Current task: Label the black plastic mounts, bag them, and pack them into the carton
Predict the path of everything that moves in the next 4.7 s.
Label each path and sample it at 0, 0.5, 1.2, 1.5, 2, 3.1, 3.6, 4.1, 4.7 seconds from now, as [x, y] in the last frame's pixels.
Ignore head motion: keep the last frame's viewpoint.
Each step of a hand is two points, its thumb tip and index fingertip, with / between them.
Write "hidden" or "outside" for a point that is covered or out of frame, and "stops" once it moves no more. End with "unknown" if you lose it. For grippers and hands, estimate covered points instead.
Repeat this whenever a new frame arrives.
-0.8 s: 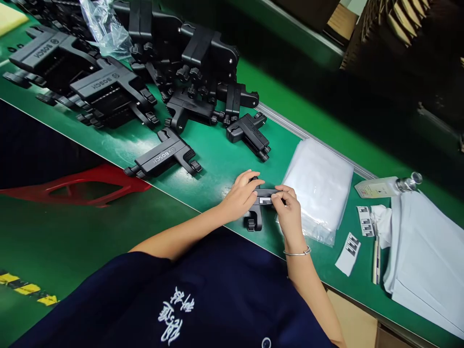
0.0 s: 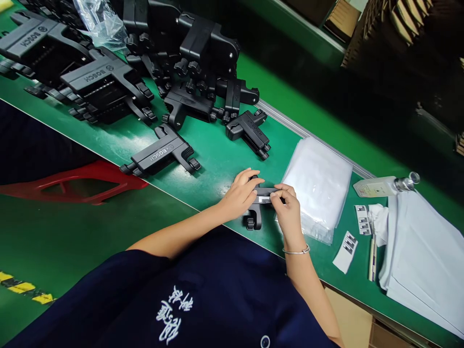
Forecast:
black plastic mount: [259, 201] [259, 199] [260, 199] [258, 200] [310, 224] [333, 251] [344, 240] [347, 242] [291, 233]
clear plastic bag: hidden hidden hidden hidden [316, 189] [267, 179] [272, 179] [281, 198] [280, 182]
small black-and-white label: [264, 199] [265, 200] [263, 201] [260, 200] hidden hidden hidden hidden [294, 237]
left hand: [253, 191]/[263, 182] [253, 207]/[260, 203] [256, 214]/[268, 205] [228, 190]/[235, 183] [292, 193]/[292, 193] [253, 222]/[267, 205] [260, 190]/[258, 192] [284, 198]/[273, 203] [279, 198]/[273, 201]
right hand: [272, 194]/[272, 201] [280, 196]/[279, 195] [277, 206]/[278, 190] [268, 209]/[273, 189] [311, 240]/[324, 231] [331, 258]/[348, 252] [352, 256]/[333, 238] [358, 261]/[337, 244] [299, 252]/[303, 234]

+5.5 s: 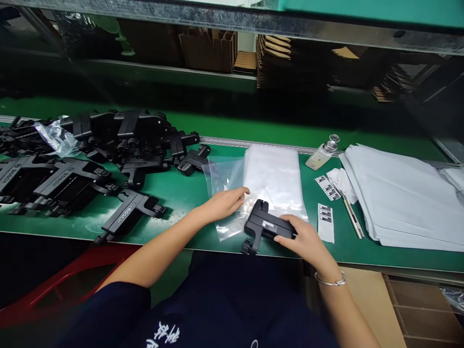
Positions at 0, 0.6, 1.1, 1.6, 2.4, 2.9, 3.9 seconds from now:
black plastic mount: [265, 226] [262, 212] [250, 204] [241, 215] [340, 281] outside outside
clear plastic bag: [231, 198] [237, 203] [265, 212] [254, 217] [344, 283] outside outside
left hand: [245, 202]/[252, 197] [256, 213]/[264, 207] [309, 262]/[328, 256] [247, 211]/[249, 190] [311, 263]/[327, 219] unknown
right hand: [274, 235]/[275, 219] [268, 222]/[274, 211] [260, 212]/[261, 201] [295, 209]/[304, 184] [362, 302]/[359, 279] outside outside

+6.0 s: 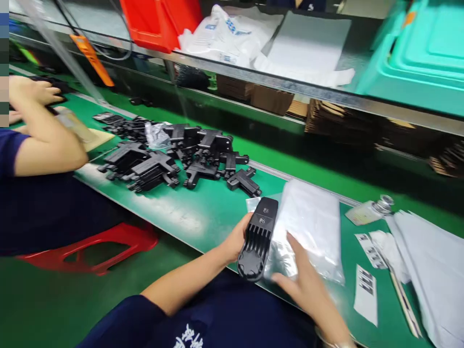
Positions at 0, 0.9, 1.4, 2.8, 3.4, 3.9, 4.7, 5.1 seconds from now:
black plastic mount: [257, 238] [290, 255] [285, 253] [296, 266] [284, 251] [283, 253] [290, 245] [287, 245]
left hand: [264, 241]/[262, 221] [281, 266]/[279, 237] [277, 247]/[276, 230] [281, 272]/[286, 241] [275, 245]/[271, 223] [275, 239]/[272, 223] [278, 226]/[278, 221] [275, 227]/[275, 219]

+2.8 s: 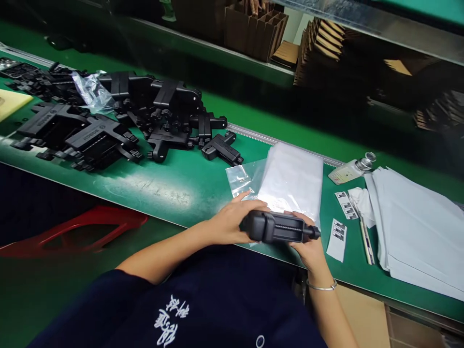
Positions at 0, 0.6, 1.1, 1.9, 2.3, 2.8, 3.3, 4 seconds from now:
black plastic mount: [276, 227] [265, 216] [266, 217] [271, 209] [268, 209] [252, 197] [284, 211] [290, 215]
left hand: [259, 236]/[265, 207] [253, 211]/[251, 189] [253, 206]/[252, 189] [256, 192]/[259, 186] [253, 193]/[255, 185] [237, 173]/[252, 180] [275, 208]/[275, 181] [272, 222]/[281, 189]
right hand: [289, 237]/[294, 213] [303, 227]/[296, 220] [304, 224]/[295, 222] [297, 217]/[294, 213] [296, 215]/[293, 212] [246, 225]/[247, 226] [304, 210]/[294, 207] [306, 225]/[302, 212]

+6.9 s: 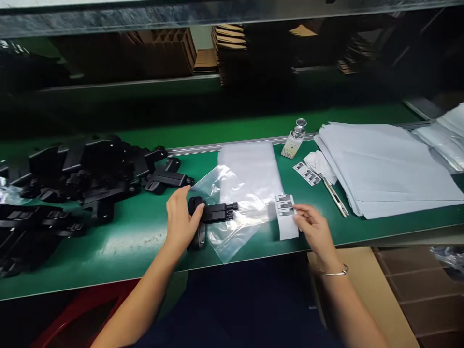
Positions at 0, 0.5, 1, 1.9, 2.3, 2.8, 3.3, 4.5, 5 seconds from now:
black plastic mount: [209, 217] [206, 220] [206, 220] [204, 229] [201, 232] [201, 231] [198, 231] [202, 230] [269, 218]
clear plastic bag: [226, 213] [226, 213] [226, 213] [226, 213] [226, 213] [226, 213] [226, 213] [226, 213] [208, 208]
white label sheet: [286, 217] [269, 227] [272, 215] [306, 215] stops
small black-and-white label: hidden [272, 224] [295, 200] [219, 223] [218, 227] [218, 227] [214, 227] [217, 228] hidden
left hand: [204, 204]/[194, 188] [268, 224]/[269, 221] [268, 219]/[277, 218] [201, 226]/[209, 211] [201, 227]/[209, 211] [201, 226]/[209, 211] [202, 234]/[211, 223] [171, 226]/[179, 216] [242, 252]/[246, 232]
right hand: [293, 214]/[291, 208] [278, 227]/[276, 225] [295, 219]/[300, 211] [223, 216]/[225, 222] [223, 219]/[225, 225] [223, 219]/[225, 226] [222, 220]/[223, 227] [227, 233]/[222, 218] [275, 226]/[285, 214]

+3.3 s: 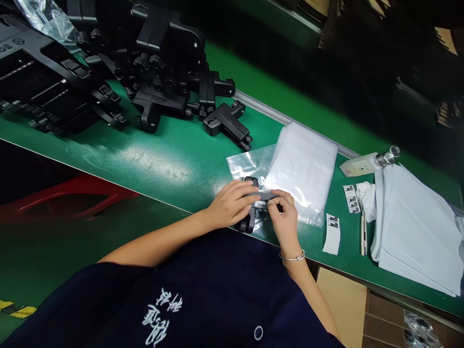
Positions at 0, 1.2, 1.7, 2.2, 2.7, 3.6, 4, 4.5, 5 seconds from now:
black plastic mount: [255, 202] [260, 204] [335, 232] [338, 225] [330, 217] [279, 222] [294, 213] [308, 205] [313, 216]
clear plastic bag: [257, 179] [257, 179] [243, 176] [241, 172] [240, 178] [242, 177] [251, 173] [288, 189] [293, 225]
small black-and-white label: [261, 204] [263, 206] hidden hidden hidden [278, 222] hidden hidden hidden
left hand: [249, 204]/[260, 198] [223, 179]/[229, 172] [264, 234]/[274, 220] [247, 200]/[253, 204] [235, 212]/[241, 215] [254, 212]/[252, 215] [271, 219]/[283, 211] [304, 250]/[309, 247] [282, 220]/[301, 211]
right hand: [270, 201]/[268, 208] [270, 216]/[272, 199] [318, 236]/[341, 234] [332, 235]/[317, 222] [326, 229]/[309, 219] [285, 236]/[288, 221] [287, 227]/[295, 217] [302, 216]/[310, 205] [285, 231]/[274, 217]

